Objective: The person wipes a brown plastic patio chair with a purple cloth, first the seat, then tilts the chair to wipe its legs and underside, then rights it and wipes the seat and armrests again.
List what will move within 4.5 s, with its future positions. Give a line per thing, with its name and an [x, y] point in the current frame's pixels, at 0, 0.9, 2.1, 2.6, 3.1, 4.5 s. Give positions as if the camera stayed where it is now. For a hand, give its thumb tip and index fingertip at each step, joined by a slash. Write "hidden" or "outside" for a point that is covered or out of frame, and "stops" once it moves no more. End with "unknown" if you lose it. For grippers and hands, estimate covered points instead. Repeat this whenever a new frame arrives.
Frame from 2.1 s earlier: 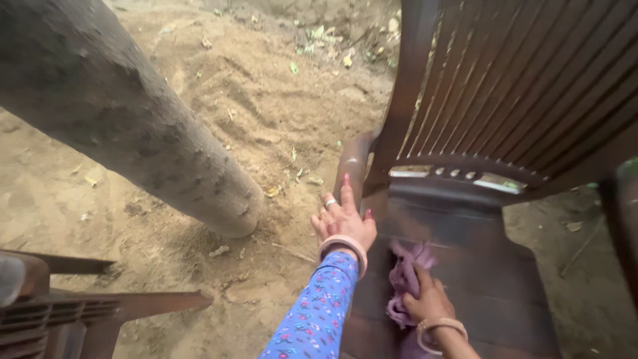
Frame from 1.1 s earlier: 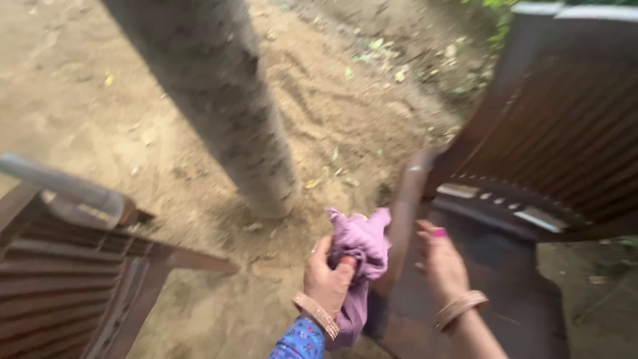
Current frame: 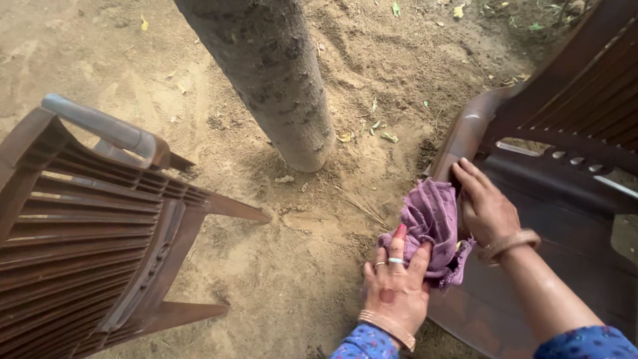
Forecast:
purple cloth: [432, 227] [423, 194] [432, 154] [455, 119] [473, 102] [441, 162]
left hand: [423, 288]/[424, 243] [421, 235]/[422, 200] [420, 207]/[422, 161] [442, 153]/[446, 119] [455, 123]/[461, 96] [416, 208]/[432, 179]
right hand: [462, 193]/[455, 167] [452, 186]/[437, 160] [466, 183]/[459, 159] [476, 178]/[469, 161] [469, 177]/[468, 164] [379, 246]/[427, 229]

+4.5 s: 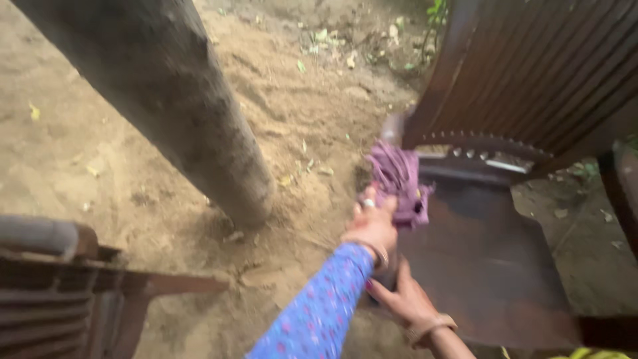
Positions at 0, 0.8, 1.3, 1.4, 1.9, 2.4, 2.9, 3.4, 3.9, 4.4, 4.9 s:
purple cloth: [399, 182] [399, 183] [395, 192] [389, 206] [444, 254] [581, 264] [594, 274] [504, 314] [518, 316] [405, 280] [469, 306]
brown plastic armchair: [469, 194] [469, 192] [478, 193] [482, 186] [524, 188] [553, 191] [540, 190] [556, 168] [574, 169] [549, 177] [544, 176]
left hand: [392, 231]/[395, 200] [393, 218]/[390, 185] [388, 206]/[390, 181] [381, 223]/[383, 196] [441, 274]/[434, 244] [544, 286]/[560, 250] [544, 293]/[570, 268] [464, 302]/[486, 288] [473, 303]/[490, 283] [410, 270]/[395, 238] [494, 303]/[504, 274]
right hand: [369, 283]/[403, 250] [370, 293]/[401, 245] [370, 292]/[407, 261] [376, 287]/[407, 258] [499, 291]/[483, 240] [476, 300]/[521, 272] [467, 301]/[537, 277] [482, 300]/[500, 282] [517, 294]/[556, 287] [507, 306]/[554, 298] [500, 303]/[547, 294]

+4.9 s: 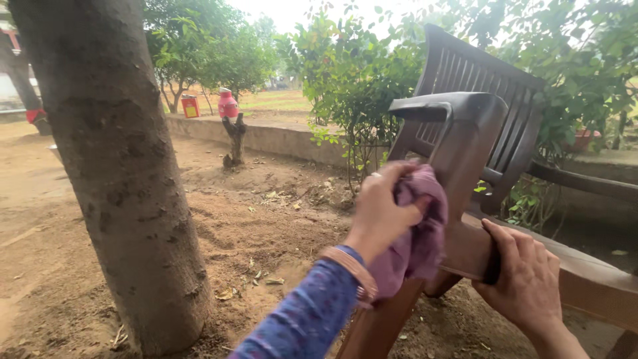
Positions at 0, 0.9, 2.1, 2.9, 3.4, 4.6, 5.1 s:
purple cloth: [414, 229] [427, 229] [463, 246] [453, 219] [417, 292] [432, 270] [406, 313]
brown plastic armchair: [474, 219] [476, 220] [527, 222] [524, 236] [491, 234] [490, 233] [488, 228]
left hand: [428, 202]/[415, 164] [433, 256]/[459, 214] [462, 247]/[472, 203] [457, 223]/[462, 183] [406, 307]/[446, 286] [419, 286]/[437, 248] [405, 316]/[432, 307]
right hand: [475, 279]/[490, 218] [473, 279]/[483, 225] [505, 281]/[527, 216] [514, 283]/[523, 226] [510, 286]/[515, 229] [517, 283]/[513, 233] [531, 278]/[533, 226]

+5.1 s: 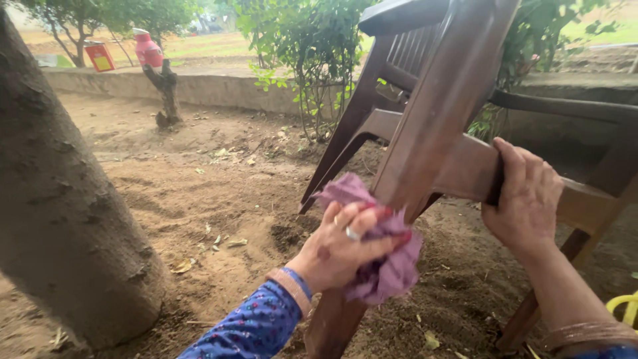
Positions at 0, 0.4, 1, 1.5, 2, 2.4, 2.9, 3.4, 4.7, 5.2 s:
purple cloth: [379, 249] [374, 266] [390, 257] [384, 267] [348, 327] [377, 292] [347, 328] [364, 296] [353, 309] [347, 300]
brown plastic armchair: [454, 150] [456, 151] [465, 146] [470, 146] [474, 147] [476, 145] [476, 147] [474, 146] stops
left hand: [377, 252]/[405, 238] [374, 279]/[396, 258] [382, 271]/[402, 241] [366, 273]/[395, 252] [342, 344]/[372, 321] [364, 299]/[394, 280] [333, 347]/[364, 330] [352, 290]/[381, 283] [352, 314]/[378, 305] [349, 316]/[380, 309]
right hand: [494, 194]/[500, 140] [495, 198]/[501, 143] [501, 195]/[510, 138] [507, 192]/[519, 135] [509, 196]/[525, 137] [512, 189]/[529, 138] [519, 190]/[531, 133] [515, 191]/[528, 132] stops

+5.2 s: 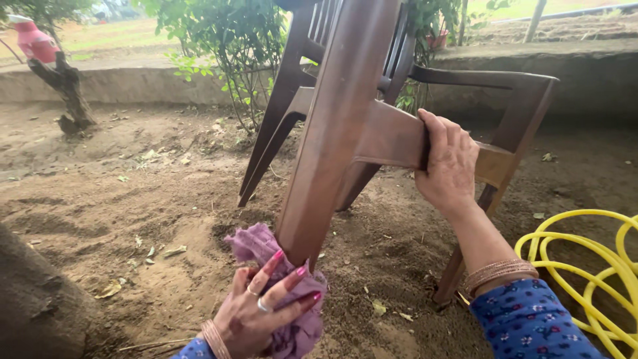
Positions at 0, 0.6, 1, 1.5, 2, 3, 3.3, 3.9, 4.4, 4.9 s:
purple cloth: [284, 294] [300, 279] [311, 240] [299, 251] [300, 270] [287, 314] [258, 277] [227, 332] [235, 338] outside
left hand: [288, 309]/[317, 295] [295, 288]/[312, 266] [300, 235]/[323, 216] [298, 256]/[319, 233] [284, 268]/[291, 229] [277, 316]/[299, 285] [251, 276]/[258, 250] [229, 314]/[233, 306] [238, 339]/[244, 316] [257, 356]/[271, 340]
right hand: [422, 167]/[424, 112] [420, 168]/[421, 113] [418, 164]/[424, 110] [422, 163]/[423, 111] [423, 164]/[422, 113] [415, 167]/[414, 114] [417, 163]/[418, 110] [414, 164]/[421, 113] [409, 162]/[419, 115] [409, 170]/[411, 116]

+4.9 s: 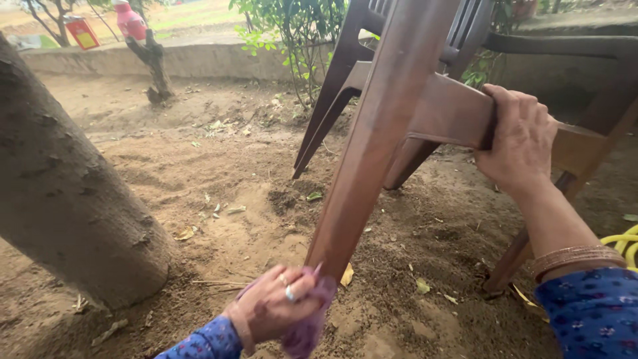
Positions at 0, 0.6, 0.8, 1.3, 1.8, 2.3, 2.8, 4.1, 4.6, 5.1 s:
purple cloth: [304, 314] [312, 277] [308, 273] [308, 275] [318, 256] [337, 216] [347, 185] [359, 222] [403, 186] [456, 171]
brown plastic armchair: [444, 105] [442, 102] [445, 102] [444, 101] [443, 99] [440, 93] [439, 96] [358, 126] [345, 111] [345, 111]
left hand: [308, 306]/[322, 295] [329, 278]/[340, 261] [332, 290]/[343, 270] [324, 289]/[338, 274] [333, 262]/[351, 251] [358, 242]/[375, 224] [381, 196]/[385, 189] [382, 222]/[390, 203] [397, 113]/[408, 116] [331, 128]/[318, 91]
right hand: [478, 147]/[489, 87] [482, 147]/[492, 85] [483, 146]/[494, 84] [480, 147]/[492, 84] [479, 145]/[490, 84] [475, 141]/[487, 85] [472, 141]/[482, 89] [427, 195]/[418, 155] [394, 152]/[395, 96] [458, 154]/[487, 123]

